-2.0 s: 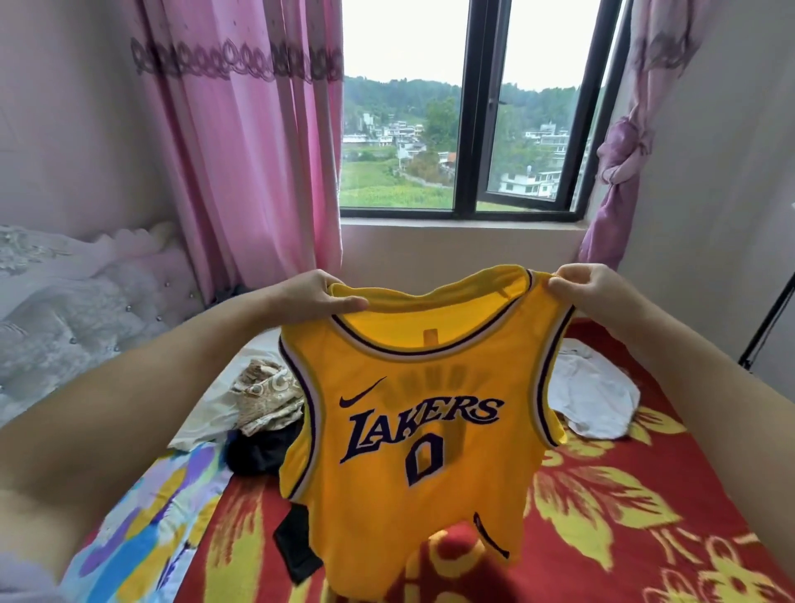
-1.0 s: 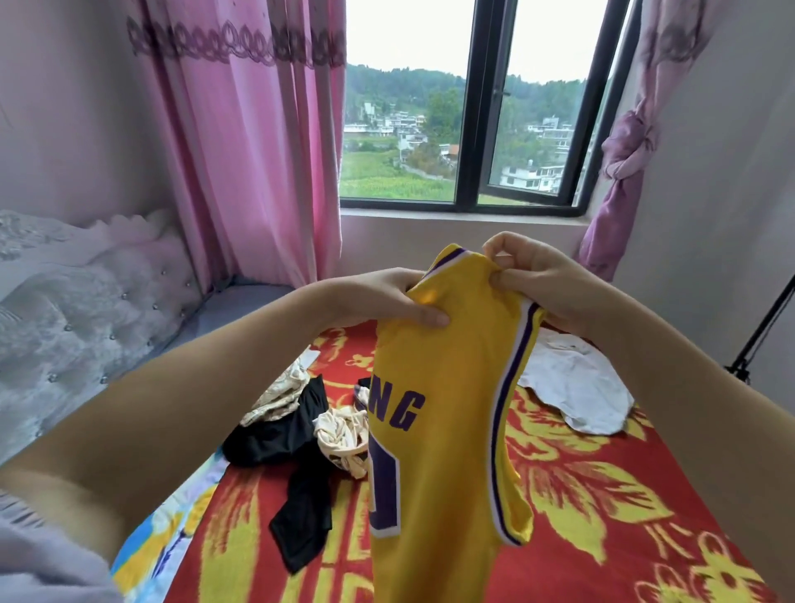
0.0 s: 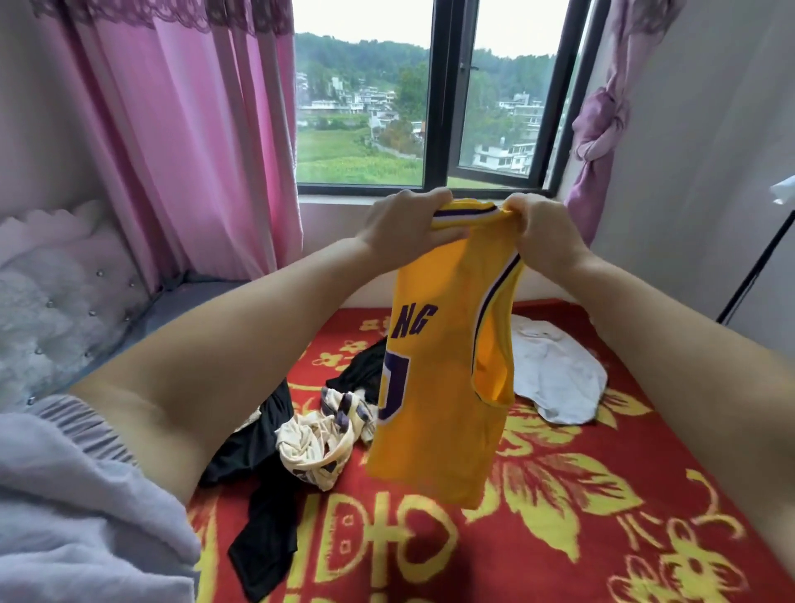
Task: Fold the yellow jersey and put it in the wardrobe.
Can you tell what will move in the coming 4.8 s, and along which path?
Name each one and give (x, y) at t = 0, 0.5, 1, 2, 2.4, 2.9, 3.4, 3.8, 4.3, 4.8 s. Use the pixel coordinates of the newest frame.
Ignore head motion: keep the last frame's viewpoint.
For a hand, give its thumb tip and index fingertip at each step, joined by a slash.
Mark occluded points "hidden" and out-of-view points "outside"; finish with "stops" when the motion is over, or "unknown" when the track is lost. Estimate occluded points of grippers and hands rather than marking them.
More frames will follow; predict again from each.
yellow Lakers jersey: (445, 354) (430, 481) (402, 558) (408, 545) (405, 546) (409, 545) (409, 550) (408, 555) (427, 556) (422, 563)
left hand: (466, 231)/(435, 219) (378, 457)/(367, 448) outside outside outside outside outside outside outside outside
right hand: (524, 223)/(501, 222) (430, 475)/(408, 468) outside (482, 462)/(484, 459) (478, 471)/(485, 459) (479, 443)/(478, 441) (501, 460)/(497, 458) (499, 488)/(499, 479) (473, 550)/(461, 516) outside

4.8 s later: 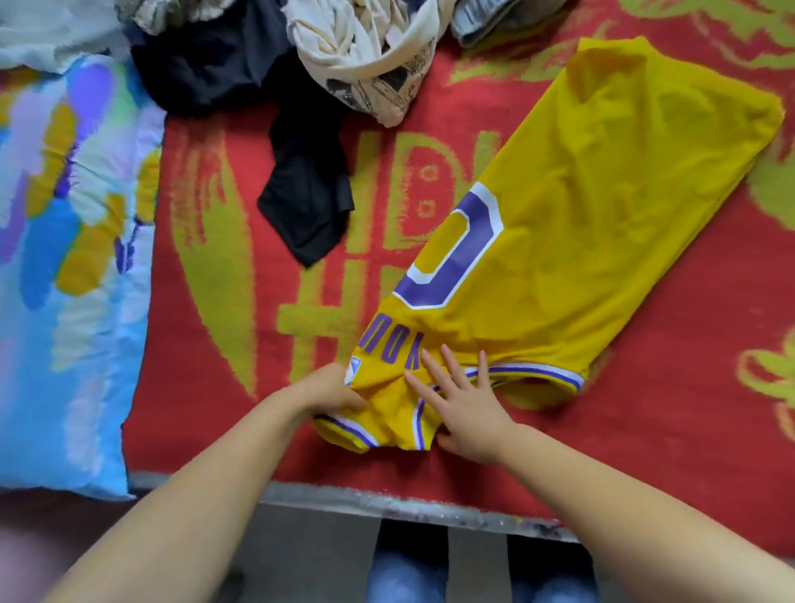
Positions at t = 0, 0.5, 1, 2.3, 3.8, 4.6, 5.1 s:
yellow Lakers jersey: (547, 242) (583, 225) (584, 226) (537, 276) (525, 301) (528, 292) (538, 249)
left hand: (359, 404)/(355, 393) (424, 250)/(442, 259) (394, 331)/(440, 296) (468, 241)/(460, 239) (469, 221)/(451, 226) (462, 307)/(515, 273) (454, 230)/(526, 187)
right hand: (437, 431)/(408, 367) (503, 319)/(495, 316) (450, 383)/(467, 323) (611, 365)/(596, 371) (627, 308)/(631, 320) (531, 347)/(539, 287) (608, 283)/(572, 209)

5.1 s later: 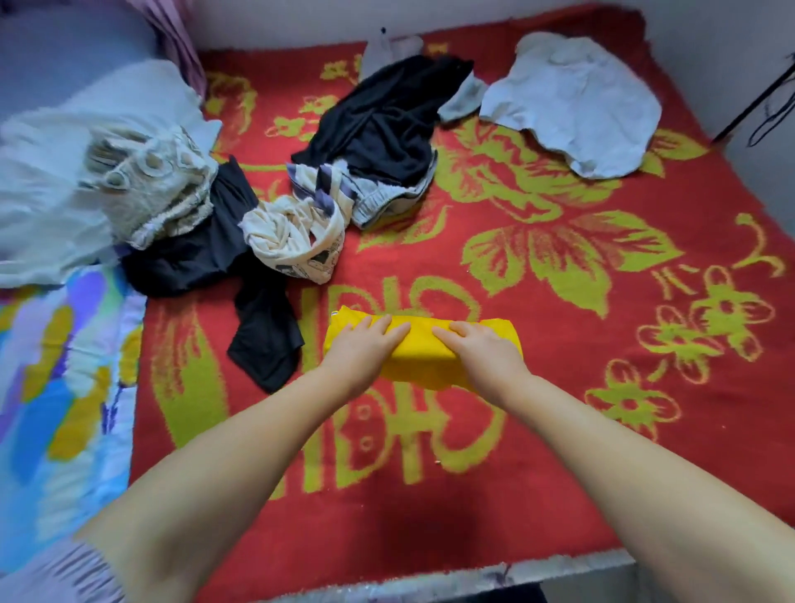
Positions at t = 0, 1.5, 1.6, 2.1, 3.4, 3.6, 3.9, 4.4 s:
yellow Lakers jersey: (422, 348) hidden hidden outside outside outside stops

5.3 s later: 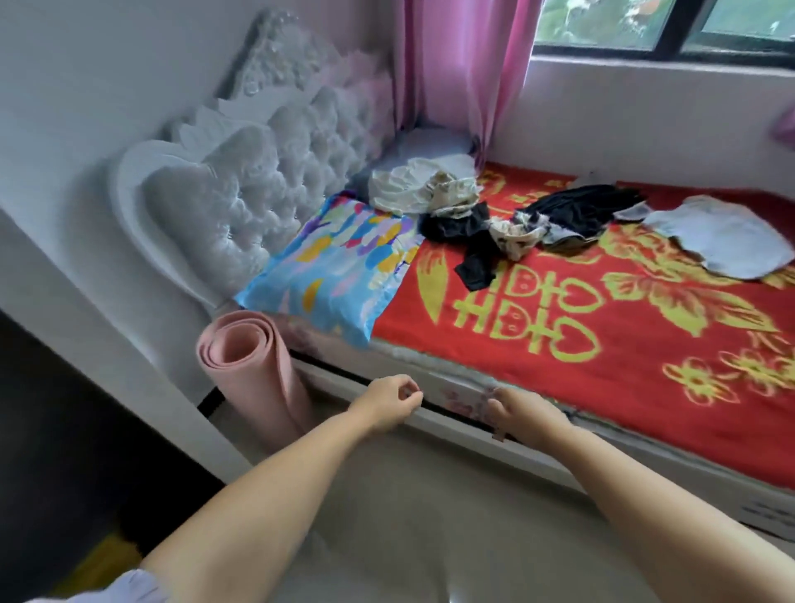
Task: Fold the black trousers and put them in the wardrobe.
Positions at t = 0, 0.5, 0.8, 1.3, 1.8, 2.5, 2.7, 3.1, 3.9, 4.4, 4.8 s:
black garment with white label: (466, 236) (466, 236) (466, 236) (466, 236) (466, 236) (488, 237) (498, 224) (539, 214) (599, 196) (585, 172) (593, 196)
left hand: (420, 396)/(419, 400) (498, 288)/(493, 296) (522, 271)/(519, 276) (532, 275)/(530, 280) (491, 291)/(490, 268) (510, 274)/(516, 275) (539, 233)/(547, 235) (590, 127)/(595, 130) (577, 93)/(572, 99) (591, 134)/(593, 133) (624, 102)/(636, 101)
right hand: (489, 398)/(492, 403) (564, 321)/(566, 325) (578, 303)/(579, 311) (586, 292)/(586, 299) (524, 309)/(528, 299) (518, 297)/(521, 280) (533, 250)/(533, 246) (585, 157)/(577, 155) (646, 52)/(639, 67) (744, 43)/(740, 47) (692, 103)/(702, 115)

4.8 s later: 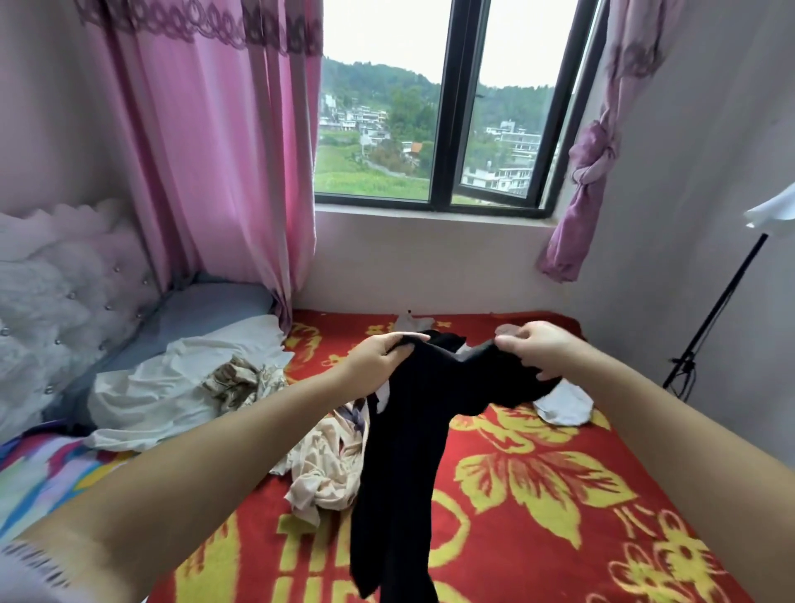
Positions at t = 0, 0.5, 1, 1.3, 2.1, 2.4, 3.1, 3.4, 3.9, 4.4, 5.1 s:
black garment with white label: (410, 435) (441, 451) (405, 455) (415, 464) (419, 409) (412, 439) (429, 466) (431, 477) (434, 479) (484, 441) (511, 436)
left hand: (410, 344)/(427, 338) (441, 336)/(443, 345) (445, 329)/(460, 334) (416, 353)/(418, 352) (334, 305)/(343, 318) (337, 339)/(332, 354) (431, 351)/(446, 358) (434, 398)/(443, 366) (474, 378)/(477, 375) (549, 347)/(552, 352) (572, 330)/(556, 333)
right hand: (497, 339)/(511, 344) (442, 307)/(447, 324) (444, 341)/(443, 347) (457, 338)/(461, 338) (495, 331)/(504, 350) (519, 355)/(517, 361) (421, 363)/(429, 364) (450, 376)/(422, 365) (490, 422)/(491, 431) (553, 420)/(537, 432) (596, 439)/(584, 421)

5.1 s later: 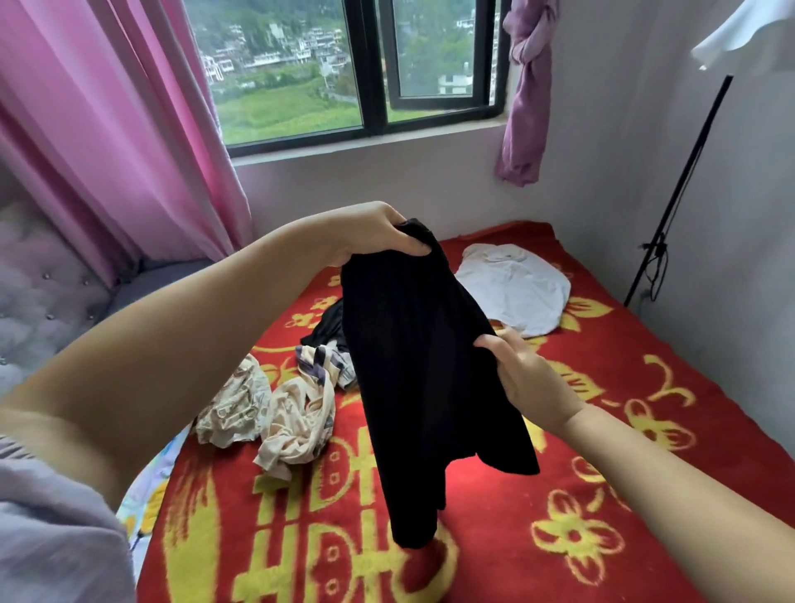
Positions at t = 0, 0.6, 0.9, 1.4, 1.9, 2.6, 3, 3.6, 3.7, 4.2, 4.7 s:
black garment with white label: (422, 373) (391, 366) (410, 383) (472, 382) (441, 355) (375, 498) (383, 494) (374, 493) stops
left hand: (430, 251)/(420, 258) (401, 261)/(394, 270) (369, 246)/(365, 255) (447, 261)/(441, 260) (320, 307)/(334, 301) (252, 593)/(266, 568) outside (310, 579)/(322, 578) (317, 588)/(325, 586) outside outside
right hand: (488, 364)/(473, 348) (453, 378)/(447, 374) (493, 334)/(481, 337) (587, 346)/(594, 360) (499, 385)/(500, 370) outside (415, 587)/(418, 586) (378, 530)/(376, 530) (377, 547)/(375, 545) (385, 571)/(383, 573) outside

